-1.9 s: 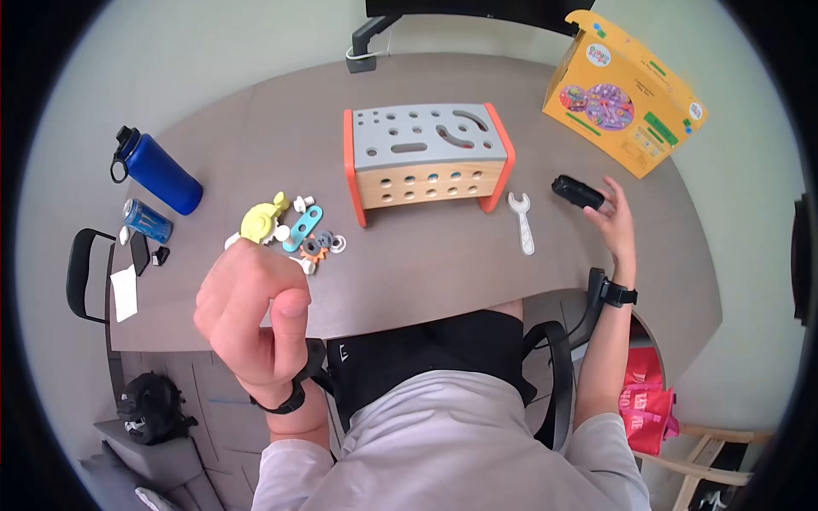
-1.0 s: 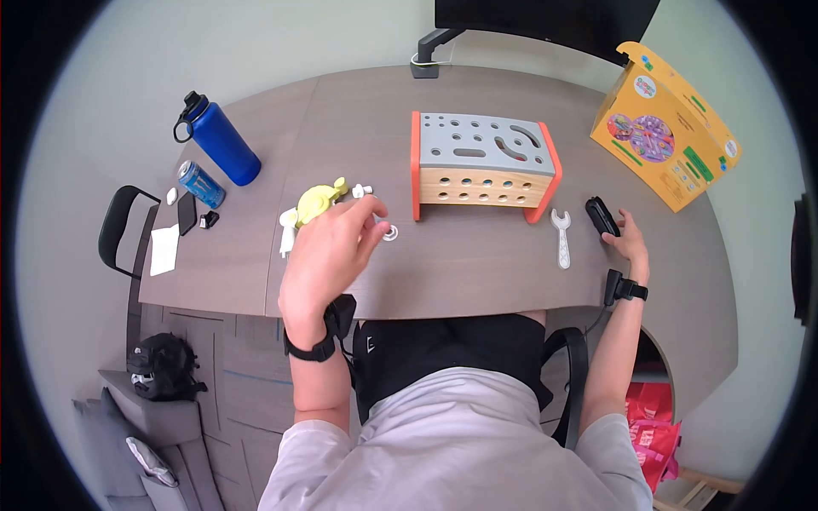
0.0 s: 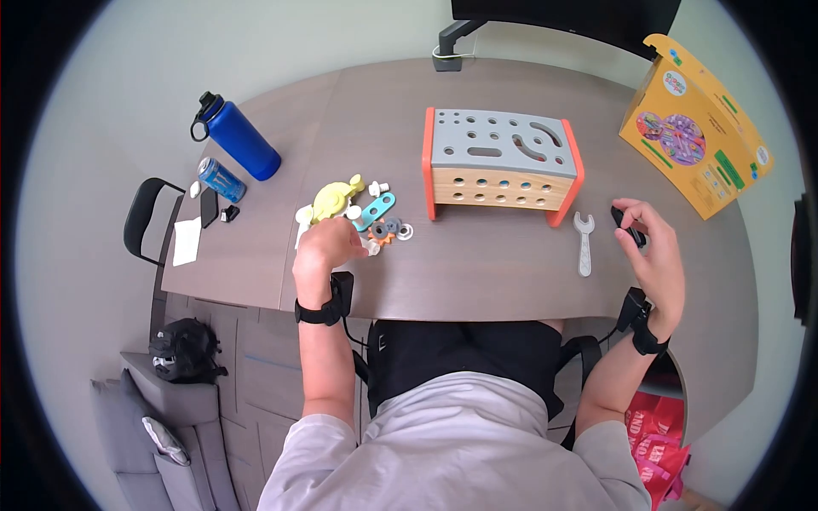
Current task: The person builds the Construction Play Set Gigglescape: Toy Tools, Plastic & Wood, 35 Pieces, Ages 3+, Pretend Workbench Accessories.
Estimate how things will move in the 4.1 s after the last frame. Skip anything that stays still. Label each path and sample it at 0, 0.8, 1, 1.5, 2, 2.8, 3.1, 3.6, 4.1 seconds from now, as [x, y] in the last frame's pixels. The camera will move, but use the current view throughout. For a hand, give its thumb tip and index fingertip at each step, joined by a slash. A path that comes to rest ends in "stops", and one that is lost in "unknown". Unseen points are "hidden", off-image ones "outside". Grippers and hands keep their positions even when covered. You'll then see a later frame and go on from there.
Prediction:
white toy bolt: [371, 247] [370, 243] [368, 243] [457, 259] [487, 264] [580, 146] [572, 147] stops
left hand: [360, 249]/[351, 244] [360, 250]/[353, 243] [356, 250]/[350, 241] [445, 269]/[437, 261] [476, 272]/[467, 265] [437, 193]/[431, 144] [436, 201]/[435, 149] stops
right hand: [622, 228]/[631, 223] [604, 244]/[611, 241] [608, 238]/[612, 232] [519, 290]/[521, 258] [488, 289]/[491, 250] [591, 149]/[587, 126] [585, 147]/[577, 127] [575, 145]/[562, 127] [567, 136]/[578, 130]

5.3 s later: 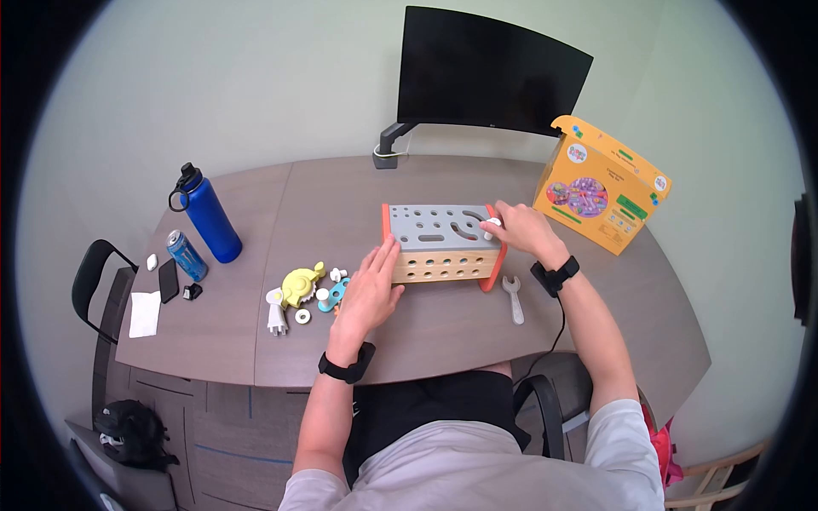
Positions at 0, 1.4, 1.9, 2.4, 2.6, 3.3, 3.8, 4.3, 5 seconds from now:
right hand: [484, 224]/[501, 216] [493, 245]/[495, 225] [492, 239]/[491, 215] [494, 241]/[503, 221] [496, 244]/[501, 227] [482, 233]/[490, 218] [492, 230]/[497, 218] [496, 245]/[499, 230] [490, 224]/[495, 217]

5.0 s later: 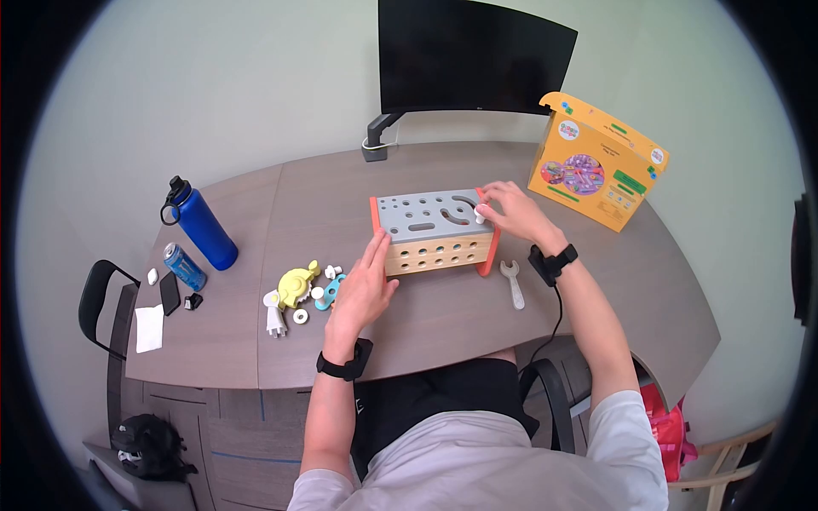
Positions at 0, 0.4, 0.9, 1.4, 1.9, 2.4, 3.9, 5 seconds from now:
right hand: [480, 209]/[485, 202] [495, 228]/[494, 214] [480, 222]/[481, 209] [494, 206]/[491, 204] [480, 223]/[481, 213] [481, 201]/[487, 200] [475, 224]/[478, 211] [483, 243]/[486, 218]

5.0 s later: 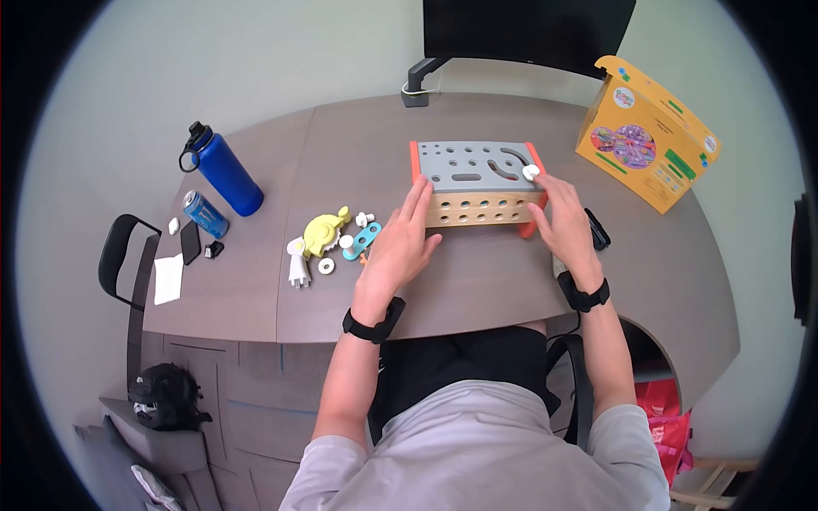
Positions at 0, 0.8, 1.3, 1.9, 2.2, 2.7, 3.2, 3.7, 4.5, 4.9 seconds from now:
wooden toy workbench with orange sides: [478, 184] [481, 198] [481, 200] [483, 202] [478, 197] stops
white toy bolt: [364, 218] [364, 218] [364, 218] [364, 218] [364, 218] [364, 218] [364, 218] [367, 217] [398, 191] [404, 187]
white round toy nut: [326, 266] [326, 266] [326, 266] [332, 274] [332, 277] [473, 289] [492, 283] [535, 261] [522, 259] [531, 252]
left hand: [434, 234]/[427, 182] [417, 215]/[413, 195] [321, 263]/[315, 256] [327, 274]/[325, 267] [326, 273]/[322, 266] [452, 288]/[449, 277] [429, 270]/[430, 258] [358, 222]/[355, 210] [393, 198]/[383, 190] [398, 192]/[389, 185]
right hand: [533, 203]/[539, 175] [545, 190]/[561, 161] [527, 208]/[550, 166] [526, 210]/[556, 174] [529, 209]/[559, 172] [484, 290]/[483, 266] [489, 284]/[488, 271] [530, 261]/[531, 248] [521, 256]/[522, 244] [529, 249]/[530, 237]

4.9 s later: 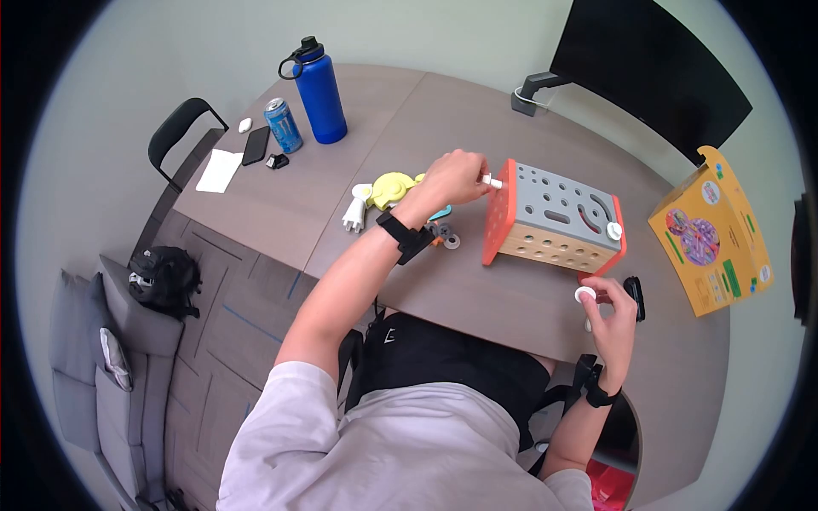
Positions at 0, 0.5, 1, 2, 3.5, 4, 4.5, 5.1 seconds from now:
white round toy nut: [585, 294] [629, 285] [627, 278] [601, 290] [610, 253] [571, 272] [520, 268] [513, 214]
left hand: [485, 184]/[478, 173] [492, 182]/[485, 170] [483, 209]/[487, 173] [488, 256]/[487, 232] [518, 181]/[497, 195] [520, 220]/[490, 172] [517, 222]/[495, 182] [513, 225]/[504, 190]
right hand: [584, 290]/[588, 280] [631, 279]/[633, 274] [627, 272]/[629, 266] [603, 288]/[604, 276] [615, 249]/[614, 237] [581, 267]/[587, 262] [523, 263]/[519, 255] [516, 211]/[519, 204]

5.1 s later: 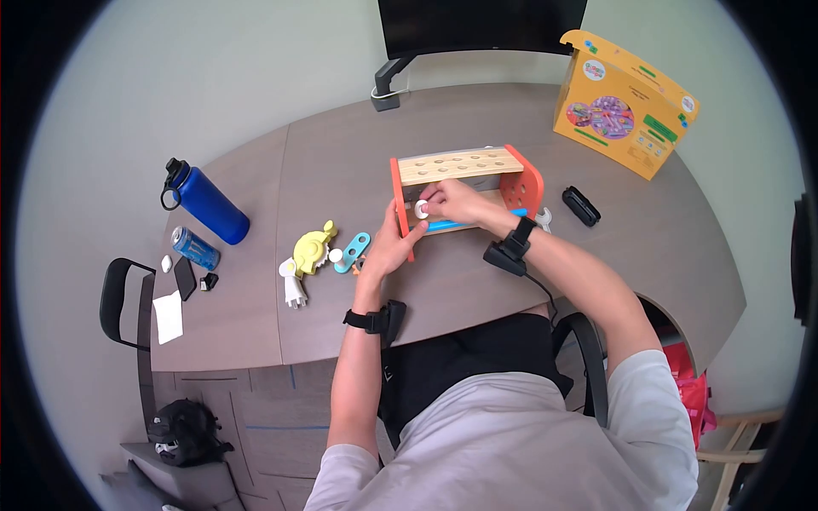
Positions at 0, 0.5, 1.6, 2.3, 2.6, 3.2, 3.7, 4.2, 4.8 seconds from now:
right hand: [423, 204]/[423, 196] [419, 194]/[417, 193] [415, 204]/[407, 195] [412, 206]/[408, 204] [412, 202]/[410, 204] [414, 200]/[413, 201] stops

